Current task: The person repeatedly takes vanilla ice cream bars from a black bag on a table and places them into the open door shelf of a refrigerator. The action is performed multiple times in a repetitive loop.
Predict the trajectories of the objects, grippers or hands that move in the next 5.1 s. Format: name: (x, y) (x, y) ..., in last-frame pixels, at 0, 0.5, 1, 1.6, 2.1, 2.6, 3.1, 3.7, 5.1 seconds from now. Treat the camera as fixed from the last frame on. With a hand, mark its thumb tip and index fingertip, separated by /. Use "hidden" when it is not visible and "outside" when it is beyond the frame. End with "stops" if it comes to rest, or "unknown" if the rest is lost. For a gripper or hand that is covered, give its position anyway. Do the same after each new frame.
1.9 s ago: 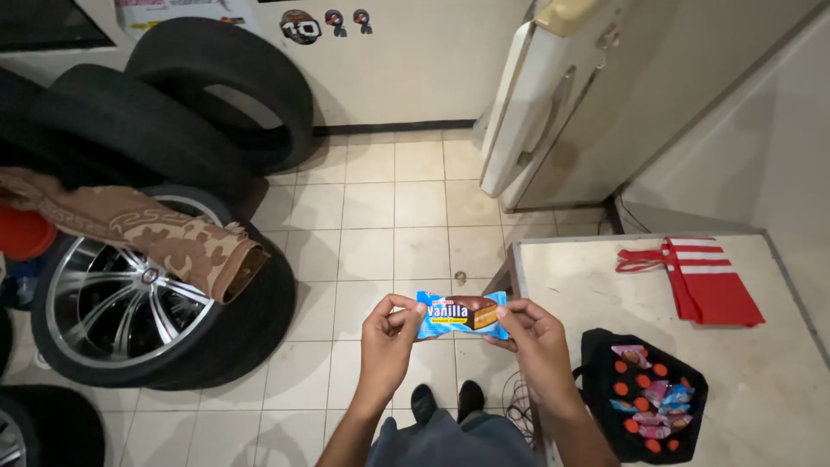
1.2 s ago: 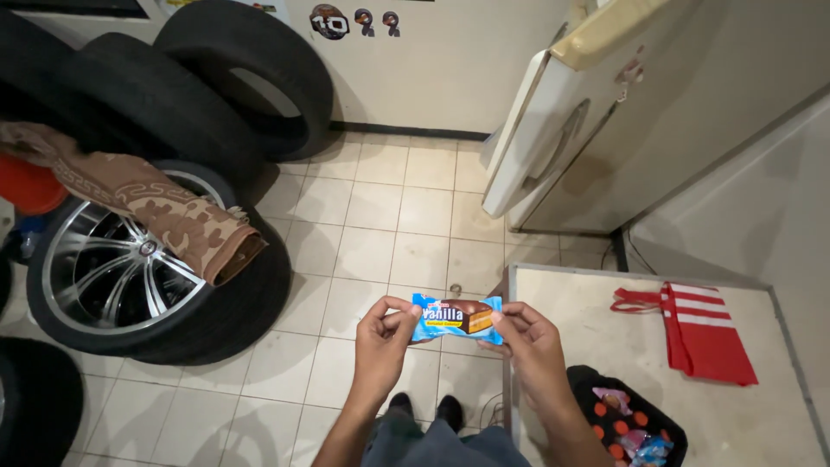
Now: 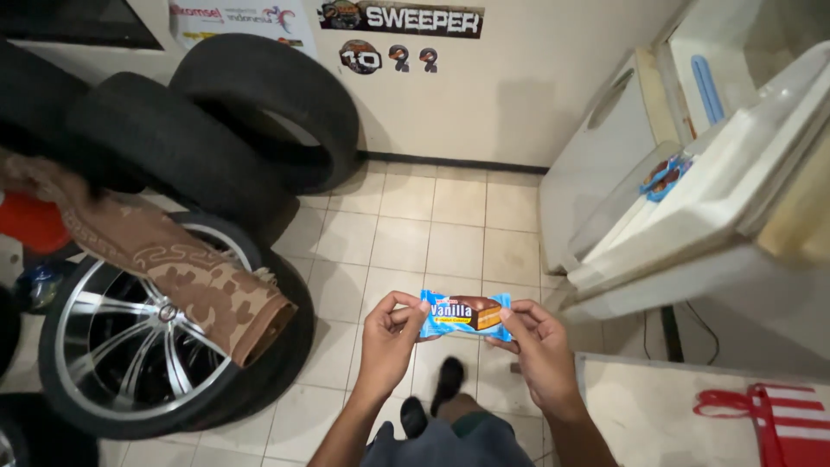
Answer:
blue vanilla ice cream bar: (466, 315) (459, 188) (450, 94) outside outside outside outside outside (705, 18)
left hand: (424, 308)/(423, 311) (423, 183)/(420, 182) (419, 83)/(417, 84) outside outside outside outside outside outside/(726, 2)
right hand: (507, 314)/(502, 312) (493, 191)/(491, 191) (483, 100)/(479, 103) (507, 6)/(504, 10) outside outside outside (728, 16)/(721, 23) (689, 38)/(684, 42)

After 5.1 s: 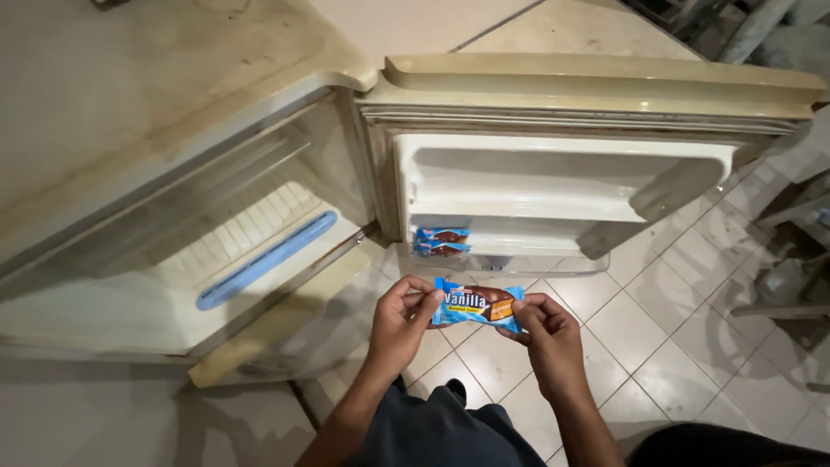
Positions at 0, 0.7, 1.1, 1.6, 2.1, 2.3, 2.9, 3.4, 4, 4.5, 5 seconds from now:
blue vanilla ice cream bar: (477, 305) (483, 303) (471, 277) (465, 260) (464, 254) (463, 254) (460, 257) (458, 262) stops
left hand: (442, 299)/(438, 296) (462, 302)/(454, 278) (443, 266)/(437, 257) (433, 236)/(436, 227) (440, 232)/(441, 224) (440, 230)/(440, 224) (438, 235)/(435, 234) (434, 234)/(429, 237) (436, 237)/(433, 236) stops
right hand: (520, 305)/(514, 308) (533, 300)/(529, 303) (501, 272)/(508, 255) (491, 239)/(491, 222) (490, 233)/(484, 225) (489, 233)/(482, 225) (480, 235)/(478, 228) stops

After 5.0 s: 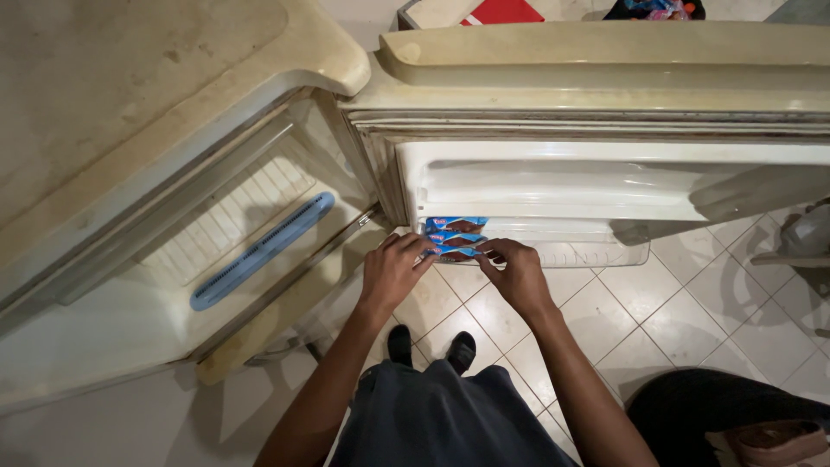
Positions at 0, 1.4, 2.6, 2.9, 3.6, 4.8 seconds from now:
left hand: (431, 256)/(431, 248) (467, 330)/(462, 298) (592, 430)/(604, 399) (598, 466)/(612, 440) outside outside
right hand: (481, 259)/(480, 249) (533, 334)/(542, 295) (642, 459)/(670, 426) outside outside outside

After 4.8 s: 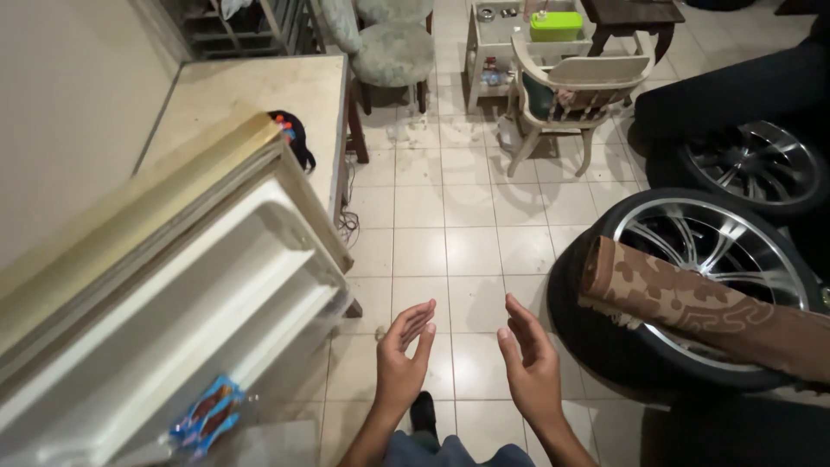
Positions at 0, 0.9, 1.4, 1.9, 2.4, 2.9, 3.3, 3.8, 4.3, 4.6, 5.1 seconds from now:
left hand: (434, 330)/(431, 308) (435, 137)/(431, 122) (403, 69)/(401, 59) (384, 17)/(382, 8) outside outside outside outside/(240, 1) (225, 27)/(212, 31) (208, 45)/(196, 50) (178, 62)/(168, 67)
right hand: (501, 335)/(508, 301) (481, 144)/(486, 125) (452, 78)/(457, 59) (435, 23)/(440, 9) outside outside outside outside (243, 13)/(225, 13) (224, 26)/(209, 26) (197, 43)/(182, 44)

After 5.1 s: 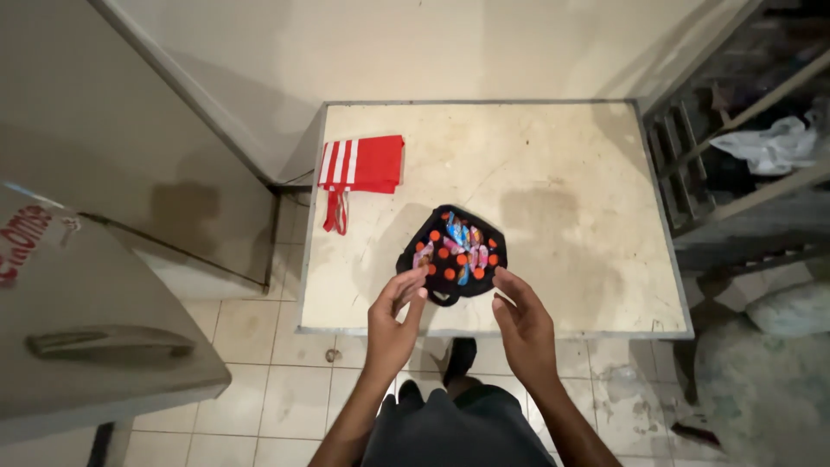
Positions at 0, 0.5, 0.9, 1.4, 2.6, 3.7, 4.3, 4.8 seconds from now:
blue vanilla ice cream bar: (456, 231) (456, 231) (456, 231) (432, 216) (426, 207) (446, 204) (446, 209) (438, 213)
left hand: (426, 294)/(424, 273) (428, 225)/(426, 208) (406, 187)/(406, 178) (415, 193)/(412, 194) (403, 176)/(407, 173) (409, 167)/(408, 165) (407, 174)/(403, 176) (397, 174)/(395, 178)
right hand: (496, 306)/(499, 275) (482, 231)/(485, 206) (451, 195)/(448, 179) (435, 182)/(427, 180) (429, 174)/(424, 162) (462, 168)/(463, 170) (461, 167)/(463, 169) (457, 178)/(459, 178)

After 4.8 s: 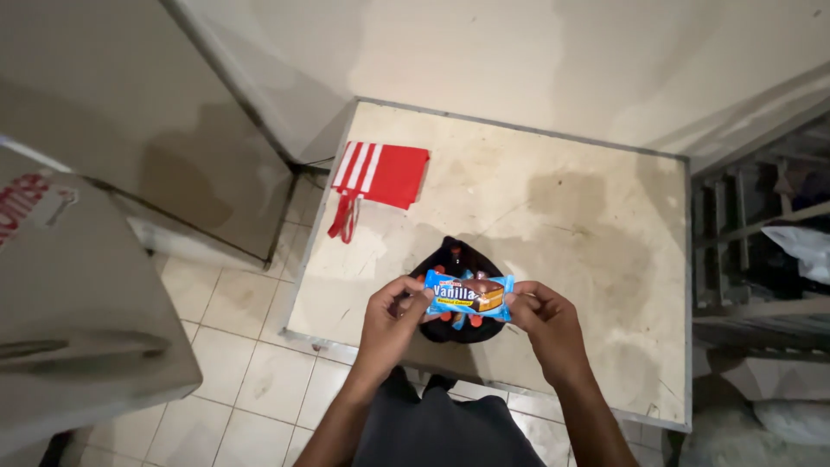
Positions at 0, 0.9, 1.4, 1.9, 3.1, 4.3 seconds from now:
blue vanilla ice cream bar: (468, 294) (366, 366) (275, 461) outside outside outside
left hand: (434, 293)/(430, 294) (327, 393)/(332, 395) outside outside outside outside
right hand: (509, 300)/(511, 298) (414, 346)/(406, 342) (319, 421)/(313, 415) outside outside outside

